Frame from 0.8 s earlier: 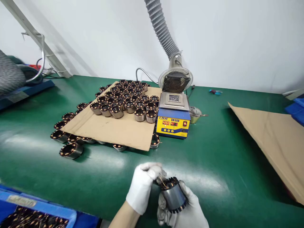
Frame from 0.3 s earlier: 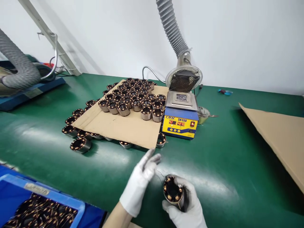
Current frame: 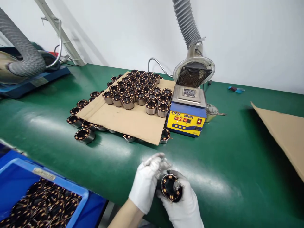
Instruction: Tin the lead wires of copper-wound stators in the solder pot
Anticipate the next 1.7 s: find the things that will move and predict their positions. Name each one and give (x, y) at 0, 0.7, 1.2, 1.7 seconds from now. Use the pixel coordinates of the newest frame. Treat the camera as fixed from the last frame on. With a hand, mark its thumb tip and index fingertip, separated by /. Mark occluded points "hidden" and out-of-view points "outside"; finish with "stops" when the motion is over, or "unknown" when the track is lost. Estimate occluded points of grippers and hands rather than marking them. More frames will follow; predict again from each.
left hand: (161, 157)/(162, 155) (161, 157)/(163, 156) (166, 167)/(173, 169) (167, 167)/(166, 157)
right hand: (162, 188)/(171, 182) (163, 190)/(174, 178) (163, 191)/(173, 174) (163, 190)/(172, 174)

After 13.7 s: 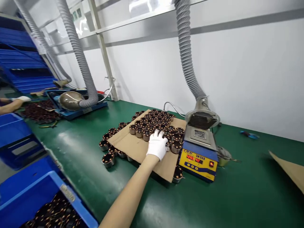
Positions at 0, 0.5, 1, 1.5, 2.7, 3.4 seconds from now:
copper-wound steel stator: (164, 144) outside outside outside outside outside
left hand: (168, 148)/(168, 144) outside/(191, 216) (185, 201)/(190, 214) (194, 200)/(194, 198) (178, 199)/(175, 187) (185, 214)/(182, 209)
right hand: (187, 217)/(178, 202) (201, 227)/(187, 217) (202, 226)/(185, 220) (203, 227)/(190, 221) outside/(186, 227) outside

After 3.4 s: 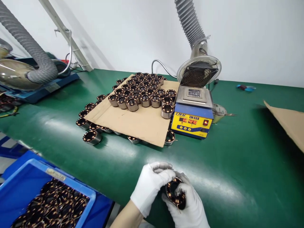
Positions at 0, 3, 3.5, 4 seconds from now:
copper-wound steel stator: (176, 193) (207, 72) (228, 73) (216, 133)
right hand: (164, 193)/(172, 190) (198, 73)/(200, 73) (208, 82)/(231, 59) (208, 131)/(218, 109)

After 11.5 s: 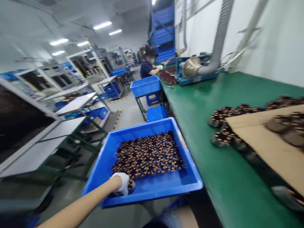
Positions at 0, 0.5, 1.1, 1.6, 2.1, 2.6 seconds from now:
copper-wound steel stator: (221, 139) (242, 179) outside outside outside outside
left hand: (126, 192)/(126, 190) (228, 154)/(228, 138) outside unknown

